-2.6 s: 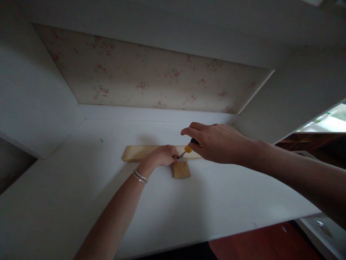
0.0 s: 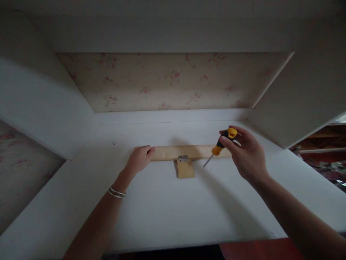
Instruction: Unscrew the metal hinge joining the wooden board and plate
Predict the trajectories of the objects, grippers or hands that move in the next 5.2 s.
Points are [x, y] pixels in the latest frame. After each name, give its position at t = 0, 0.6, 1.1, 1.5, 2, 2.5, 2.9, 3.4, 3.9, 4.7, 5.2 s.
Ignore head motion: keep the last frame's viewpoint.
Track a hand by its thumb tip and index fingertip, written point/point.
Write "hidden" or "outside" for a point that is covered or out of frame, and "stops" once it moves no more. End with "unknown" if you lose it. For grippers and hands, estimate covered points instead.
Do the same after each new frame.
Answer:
yellow and black screwdriver: [217, 149] [209, 148] [201, 142] [197, 146] [198, 149] [193, 144] [202, 146] [198, 148] [198, 143] [191, 143] [193, 141]
small metal screw: hidden [105, 144] [111, 143] stops
left hand: [153, 148]/[150, 155] [106, 144]/[105, 145] [111, 143]/[108, 144] [143, 158]/[141, 164] [181, 169]/[180, 171] stops
right hand: [221, 138]/[226, 129] [209, 142]/[214, 134] [207, 135]/[211, 126] [203, 139]/[207, 130] [204, 146]/[206, 132] [193, 140]/[197, 127] [206, 140]/[213, 127] [202, 145]/[204, 135] [199, 137]/[203, 126] [194, 136]/[191, 128] [192, 136]/[194, 121]

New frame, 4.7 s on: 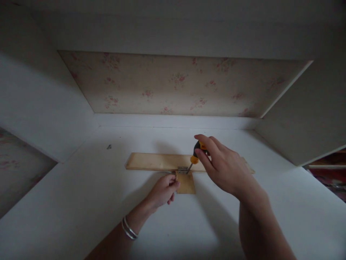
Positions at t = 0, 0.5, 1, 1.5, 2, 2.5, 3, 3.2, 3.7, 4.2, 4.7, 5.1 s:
yellow and black screwdriver: [195, 158] [197, 157] [192, 147] [192, 145] [195, 148] [194, 146] [194, 147] [194, 147] [193, 147] [193, 148] [192, 148] [194, 151]
wooden board with hinged plate: [183, 163] [183, 163] [181, 156] stops
left hand: [181, 183]/[178, 186] [181, 183]/[180, 185] [179, 171]/[180, 173] [181, 169]/[182, 171] [179, 167]/[180, 167] [181, 170]/[181, 167] stops
right hand: [199, 151]/[195, 140] [197, 150]/[199, 133] [194, 142]/[199, 130] [197, 140]/[195, 127] [197, 141]/[195, 128] [198, 142]/[195, 130] [198, 142]/[195, 127] [197, 143]/[197, 130] [200, 144]/[194, 132] [198, 142]/[198, 133] [196, 143]/[195, 135] [193, 141]/[198, 140]

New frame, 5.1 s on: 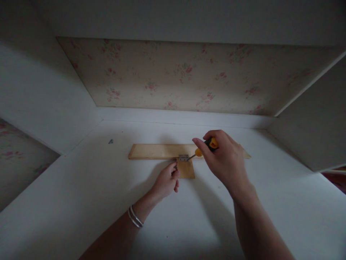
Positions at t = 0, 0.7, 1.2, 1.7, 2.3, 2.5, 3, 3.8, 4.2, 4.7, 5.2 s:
yellow and black screwdriver: [200, 152] [199, 151] [198, 149] [197, 151] [200, 148] [196, 146] [193, 145] stops
right hand: [199, 141]/[205, 139] [202, 145]/[204, 139] [205, 146]/[205, 131] [200, 145]/[201, 130] [202, 136]/[216, 137] [198, 142]/[201, 134] [190, 136]/[205, 133] [186, 135]/[194, 131] [190, 135]/[194, 136] [191, 140]/[186, 138] [189, 139]/[191, 138]

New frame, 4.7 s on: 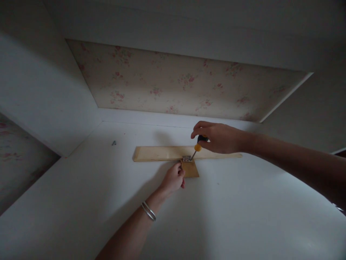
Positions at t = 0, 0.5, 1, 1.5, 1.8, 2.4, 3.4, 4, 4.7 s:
right hand: [199, 141]/[193, 139] [197, 140]/[197, 139] [199, 136]/[198, 136] [197, 143]/[194, 137] [201, 143]/[194, 137] [196, 137]/[199, 135] [202, 144]/[196, 139] [199, 138]/[199, 137] [197, 143]/[195, 138]

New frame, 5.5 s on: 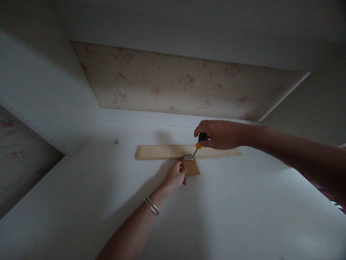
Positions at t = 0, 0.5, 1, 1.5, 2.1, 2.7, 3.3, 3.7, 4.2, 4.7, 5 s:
right hand: [200, 142]/[197, 140] [199, 134]/[198, 134] unknown

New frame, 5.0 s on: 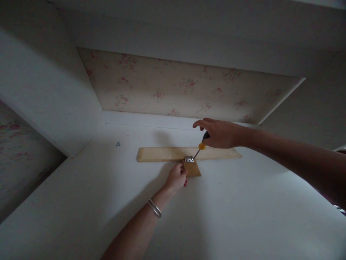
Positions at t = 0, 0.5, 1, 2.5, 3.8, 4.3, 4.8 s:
yellow and black screwdriver: [202, 145] [199, 143] [201, 145] [201, 146] [226, 157] [209, 176] [208, 177]
small metal screw: [193, 160] [193, 160] [193, 160] [193, 160] [187, 150] [175, 158] [173, 159]
left hand: [186, 171]/[188, 169] [186, 171]/[189, 169] [187, 171]/[189, 169] [186, 171]/[189, 169] [187, 172]/[185, 168] [181, 162]/[180, 165] [177, 158]/[174, 162]
right hand: [203, 139]/[193, 127] [196, 137]/[197, 130] [195, 134]/[197, 129] [198, 141]/[196, 133] [240, 158]/[238, 155] [223, 179]/[221, 177] [221, 183]/[220, 181]

